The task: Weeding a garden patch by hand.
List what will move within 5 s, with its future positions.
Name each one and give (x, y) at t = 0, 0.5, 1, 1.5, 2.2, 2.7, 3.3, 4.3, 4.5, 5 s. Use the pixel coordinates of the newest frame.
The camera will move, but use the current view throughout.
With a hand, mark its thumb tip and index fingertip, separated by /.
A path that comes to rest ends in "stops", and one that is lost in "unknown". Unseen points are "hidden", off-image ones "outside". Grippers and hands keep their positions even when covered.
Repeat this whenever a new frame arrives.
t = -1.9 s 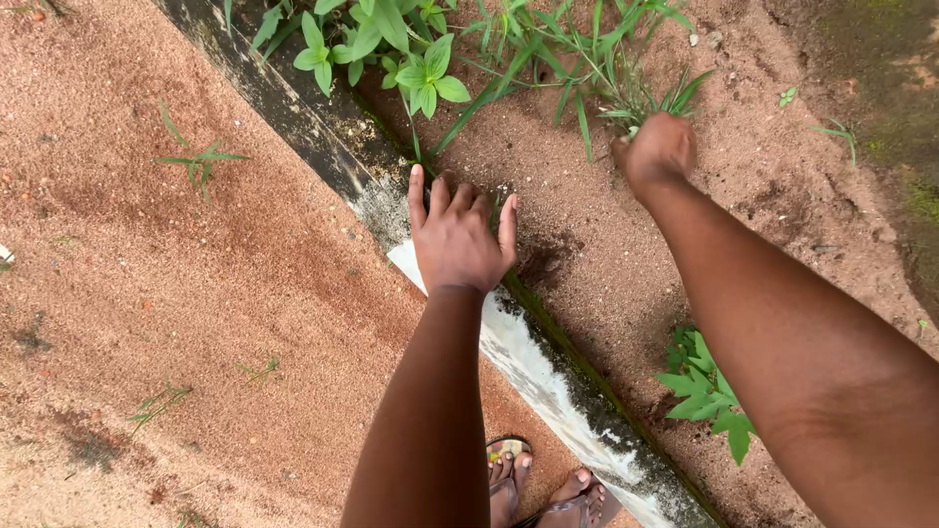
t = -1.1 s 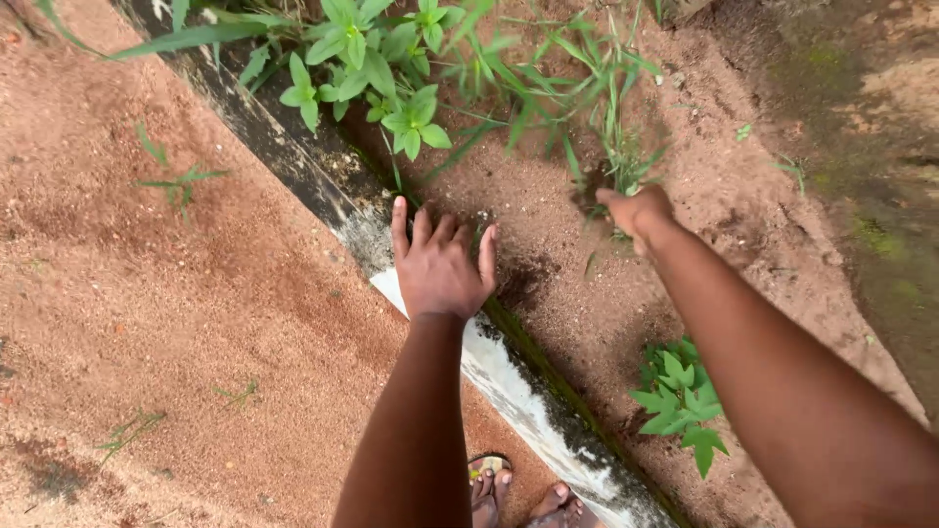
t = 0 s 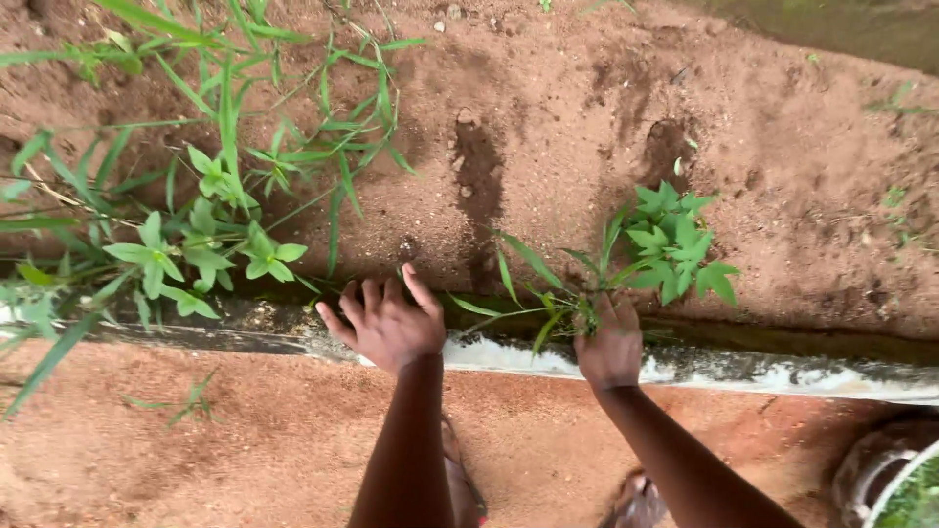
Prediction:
tuft of grass with roots: (572, 301) (577, 301) (589, 292) (494, 270) (491, 258) (483, 264) (473, 238) (481, 231) (478, 234) (476, 240)
bunch of long grass and leafy weeds: (345, 132) (345, 132) (345, 132) (345, 132) (325, 124) (303, 131) (264, 76) (302, 44) (295, 42) (306, 38)
left hand: (402, 267)/(393, 280) (403, 267)/(392, 283) (402, 271)/(395, 284) (397, 278)/(387, 286) (378, 207)/(359, 132) (301, 168)/(291, 179) (306, 147)/(280, 158) (351, 49)/(321, 33) (332, 37)/(325, 53) (350, 86)/(344, 79)
right hand: (583, 326)/(600, 293) (584, 331)/(598, 296) (590, 317)/(606, 288) (496, 306)/(510, 279) (490, 305)/(519, 268) (481, 303)/(508, 267) (471, 274)/(493, 243) (475, 272)/(504, 238) (478, 274)/(502, 243) (476, 280)/(492, 247)

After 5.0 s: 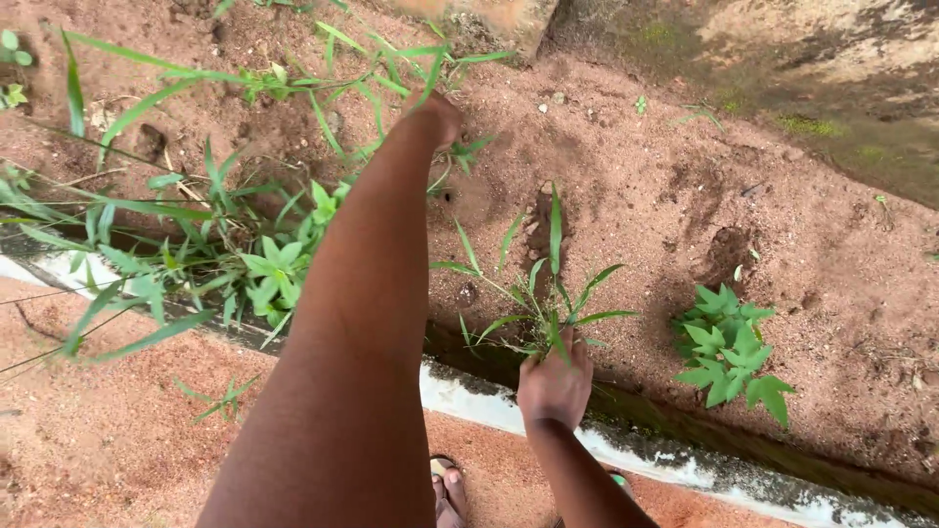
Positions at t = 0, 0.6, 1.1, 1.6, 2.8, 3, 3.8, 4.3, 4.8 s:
tuft of grass with roots: (546, 315) (553, 324) (564, 322) (571, 316) (554, 322) stops
bunch of long grass and leafy weeds: (411, 88) (426, 148) (420, 227) (420, 236) (414, 163) (405, 159) (384, 176) (389, 177) (319, 174)
left hand: (442, 137)/(437, 130) (451, 206)/(451, 180) (478, 301)/(477, 284) (482, 241)/(479, 238) (467, 211)/(412, 183) (420, 211)/(404, 205) (382, 200)/(365, 194) (411, 221)/(387, 222) (345, 192)/(335, 185)

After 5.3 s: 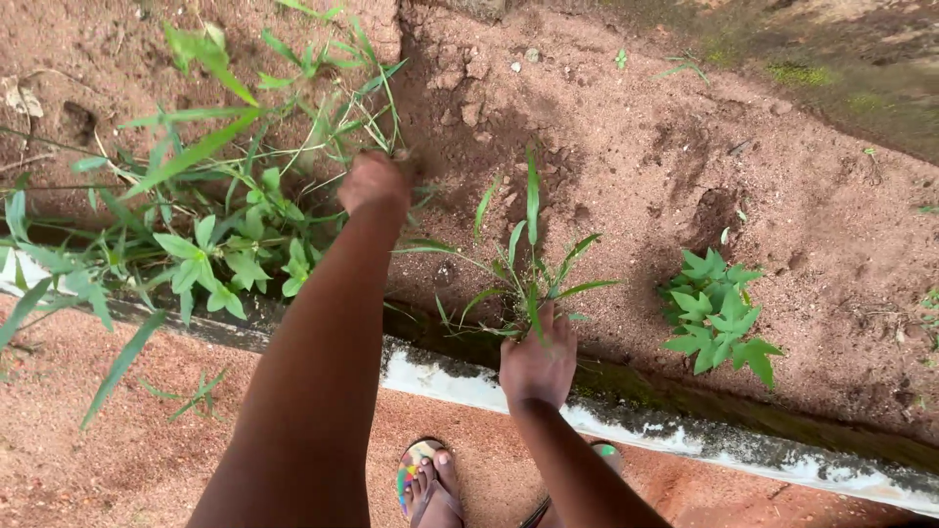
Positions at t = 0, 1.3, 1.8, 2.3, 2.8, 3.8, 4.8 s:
bunch of long grass and leafy weeds: (345, 139) (403, 254) (379, 49) (312, 49) (328, 69) (377, 239) (316, 177)
left hand: (405, 154)/(371, 169) (450, 302)/(448, 284) (388, 63)/(374, 58) (341, 88)/(319, 64) (349, 91)/(325, 85) (415, 268)/(397, 261) (360, 199)/(328, 169)

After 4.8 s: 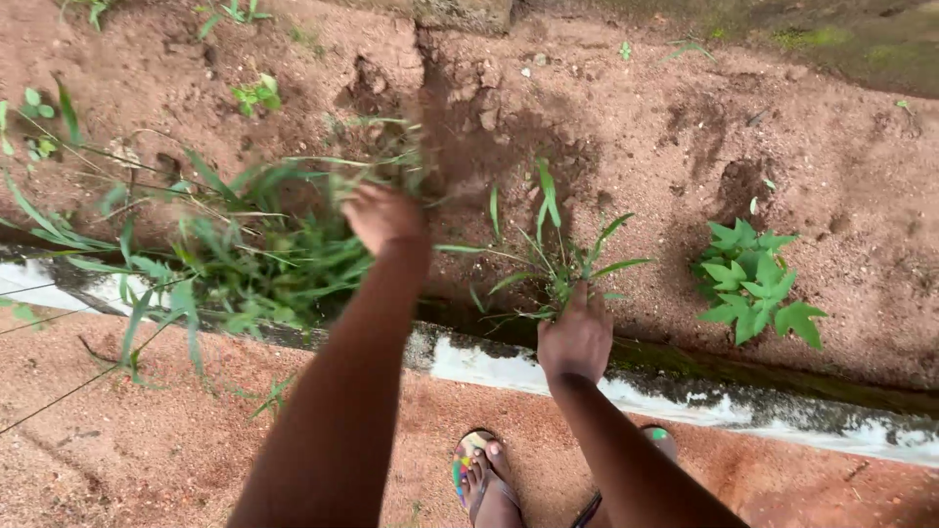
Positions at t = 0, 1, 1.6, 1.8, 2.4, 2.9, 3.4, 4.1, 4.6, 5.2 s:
tuft of grass with roots: (565, 276) (565, 273) (629, 274) (646, 284) (725, 347) outside outside outside outside outside
bunch of long grass and leafy weeds: (359, 191) (322, 229) (560, 248) (577, 260) (598, 332) outside outside outside outside outside
left hand: (398, 207)/(370, 183) (364, 259)/(346, 250) (607, 285)/(589, 272) (632, 291)/(615, 284) (645, 384)/(608, 352) outside outside outside outside outside
right hand: (550, 324)/(591, 283) (552, 323)/(592, 283) (546, 310)/(577, 294) (545, 300)/(566, 305) (704, 386)/(694, 350) outside outside outside outside outside

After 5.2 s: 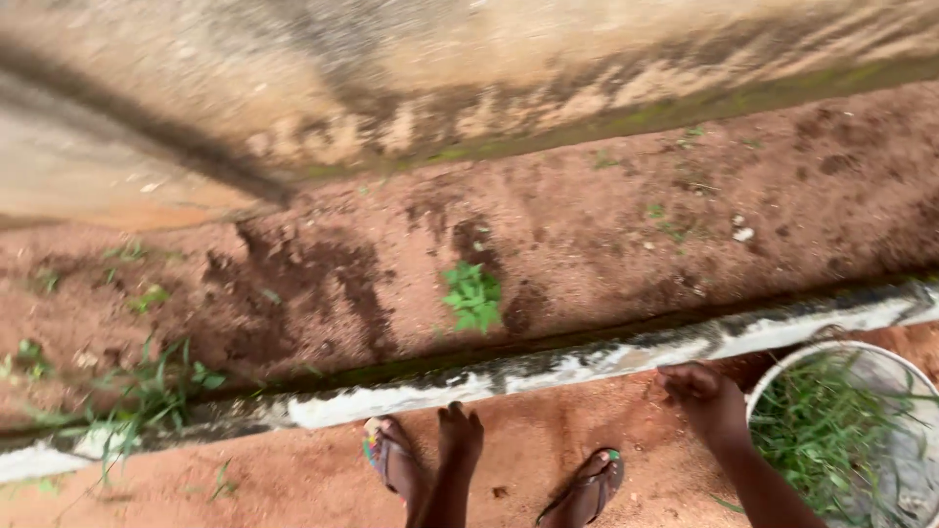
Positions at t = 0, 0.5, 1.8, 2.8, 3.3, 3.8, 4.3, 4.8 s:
small thin grass sprig: hidden hidden (388, 125) hidden hidden hidden hidden (329, 165)
left hand: (479, 409)/(462, 397) (287, 358)/(267, 385) (200, 280)/(164, 323) (205, 283)/(173, 329) (204, 282)/(172, 328) (199, 282)/(165, 327) stops
right hand: (668, 387)/(669, 381) (392, 216)/(387, 201) (357, 119)/(361, 126) (353, 131)/(354, 129) (317, 127)/(319, 121) (350, 111)/(349, 114) (346, 123)/(344, 129) (297, 140)/(283, 151)

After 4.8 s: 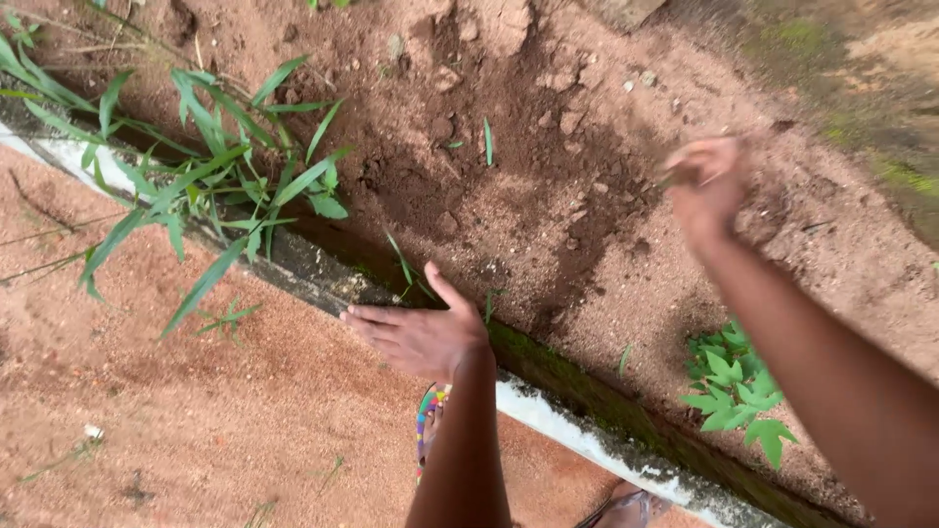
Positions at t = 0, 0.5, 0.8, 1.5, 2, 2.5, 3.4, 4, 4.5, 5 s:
small grass seedling: (489, 307) (486, 312) (484, 314) (482, 318) (478, 314) (477, 313) (562, 252) (500, 271) (496, 262) (428, 246)
left hand: (428, 262)/(346, 309) (409, 273)/(340, 310) (410, 278)/(340, 314) (410, 274)/(340, 311) (413, 271)/(342, 312) (412, 273)/(342, 312) (408, 275)/(340, 313) (408, 275)/(339, 312) (402, 279)/(335, 308) (423, 290)/(330, 313)
right hand: (732, 149)/(696, 144) (485, 330)/(481, 319) (495, 327)/(484, 315) (477, 333)/(474, 322) (496, 334)/(481, 320) (497, 327)/(482, 315) (541, 271)/(532, 270) (504, 295)/(506, 282) (474, 275)/(474, 268) (407, 276)/(404, 268)

